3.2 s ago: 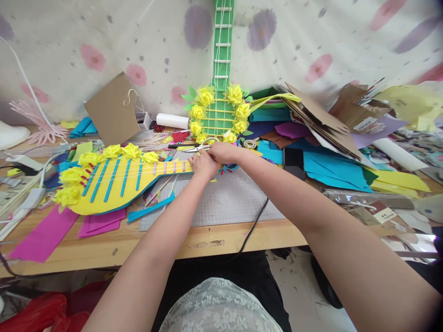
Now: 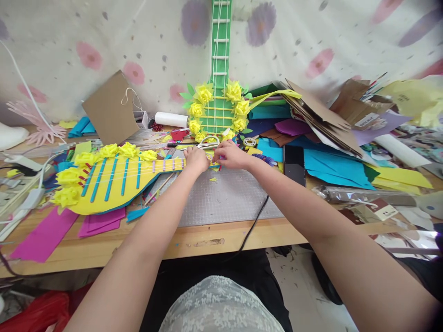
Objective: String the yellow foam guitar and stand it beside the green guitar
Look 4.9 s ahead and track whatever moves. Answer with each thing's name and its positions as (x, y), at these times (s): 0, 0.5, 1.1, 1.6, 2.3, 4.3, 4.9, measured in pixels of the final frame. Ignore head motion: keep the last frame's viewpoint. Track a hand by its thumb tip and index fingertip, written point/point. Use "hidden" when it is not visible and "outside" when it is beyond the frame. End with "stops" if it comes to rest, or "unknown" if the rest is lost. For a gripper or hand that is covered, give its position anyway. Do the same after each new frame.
right hand: (218, 160)/(215, 163) (216, 160)/(215, 162) (216, 153)/(216, 155) (210, 155)/(208, 157) (211, 150)/(210, 151) (216, 152)/(215, 156) (214, 159)/(215, 162)

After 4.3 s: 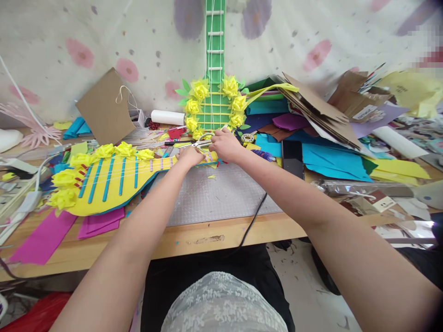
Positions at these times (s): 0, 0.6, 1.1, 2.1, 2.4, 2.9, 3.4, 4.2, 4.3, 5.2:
silver scissors: (196, 144) (196, 144) (196, 144) (196, 144) (196, 144) (194, 144) (198, 131) (222, 146) (223, 145) (198, 132)
left hand: (206, 157)/(201, 158) (207, 158)/(201, 152) (206, 159)/(201, 154) (207, 152)/(206, 154) (202, 154)/(200, 155) (197, 153)/(196, 156) (198, 151)/(198, 154) (200, 151)/(198, 154) (199, 151)/(198, 154) (168, 131)/(167, 136)
right hand: (213, 149)/(213, 153) (211, 156)/(213, 159) (211, 156)/(215, 158) (214, 135)/(206, 133) (213, 135)/(209, 135) (204, 142)/(204, 143) (213, 135)/(209, 127) (232, 147)/(235, 140) (231, 147)/(234, 141) (210, 134)/(211, 126)

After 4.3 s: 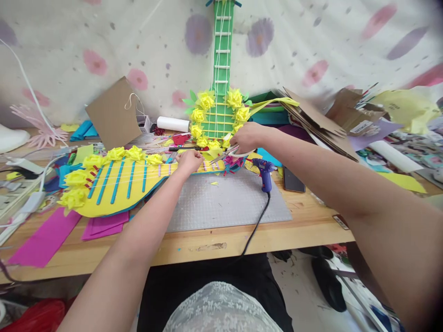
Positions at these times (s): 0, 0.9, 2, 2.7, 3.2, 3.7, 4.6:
silver scissors: (227, 153) (204, 139) (199, 146) stops
left hand: (203, 158)/(202, 160) (174, 137)/(173, 142) (209, 161)/(210, 162) (215, 164)/(214, 163) (211, 162)/(210, 164) (212, 162)/(212, 164) (216, 164)/(219, 167)
right hand: (234, 155)/(237, 149) (214, 142)/(215, 134) (223, 165)/(219, 162) (219, 164)/(217, 164) (220, 164)/(219, 164) (219, 170)/(217, 171) (221, 169)/(220, 170)

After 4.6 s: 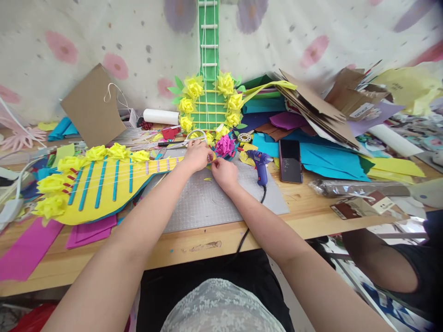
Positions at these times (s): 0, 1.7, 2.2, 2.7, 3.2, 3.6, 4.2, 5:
blue hot glue gun: (260, 162) (264, 158) (264, 157) (263, 156) (283, 142) (241, 155) (231, 155) (227, 150)
left hand: (209, 158)/(212, 161) (207, 159)/(211, 162) (206, 160)/(210, 162) (206, 159)/(210, 162) (205, 160)/(210, 162) (196, 161)/(209, 146) (205, 162)/(209, 150) (210, 160)/(209, 153)
right hand: (214, 164)/(213, 165) (260, 164)/(262, 166) unknown

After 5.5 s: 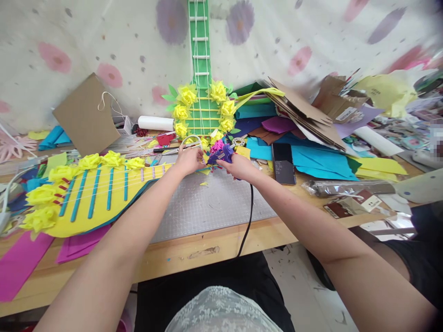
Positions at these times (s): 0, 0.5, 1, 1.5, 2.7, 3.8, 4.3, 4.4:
blue hot glue gun: (222, 154) (222, 154) (222, 155) (222, 154) (219, 154) (221, 154) (221, 148) (228, 141)
right hand: (217, 161)/(225, 165) (216, 160)/(223, 164) (217, 163)/(223, 169) (217, 162)/(224, 168) (214, 163)/(221, 163) (215, 162)/(222, 165) (214, 154)/(221, 153) (218, 148)/(224, 148)

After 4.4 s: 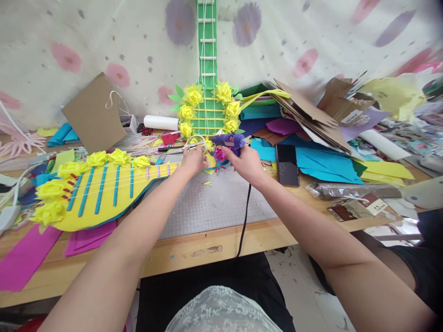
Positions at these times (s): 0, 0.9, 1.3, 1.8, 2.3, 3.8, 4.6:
blue hot glue gun: (233, 141) (258, 160) (257, 162) (254, 164) stops
left hand: (207, 164)/(205, 153) (208, 165)/(205, 155) (209, 165)/(205, 155) (209, 165)/(204, 155) (208, 165)/(203, 154) (147, 145)/(142, 128) (194, 176)/(192, 160)
right hand: (223, 148)/(229, 148) (251, 161)/(253, 164) (251, 167)/(257, 167) (248, 169)/(259, 162) (260, 146)/(273, 137) (151, 192)/(153, 193) (222, 172)/(219, 164)

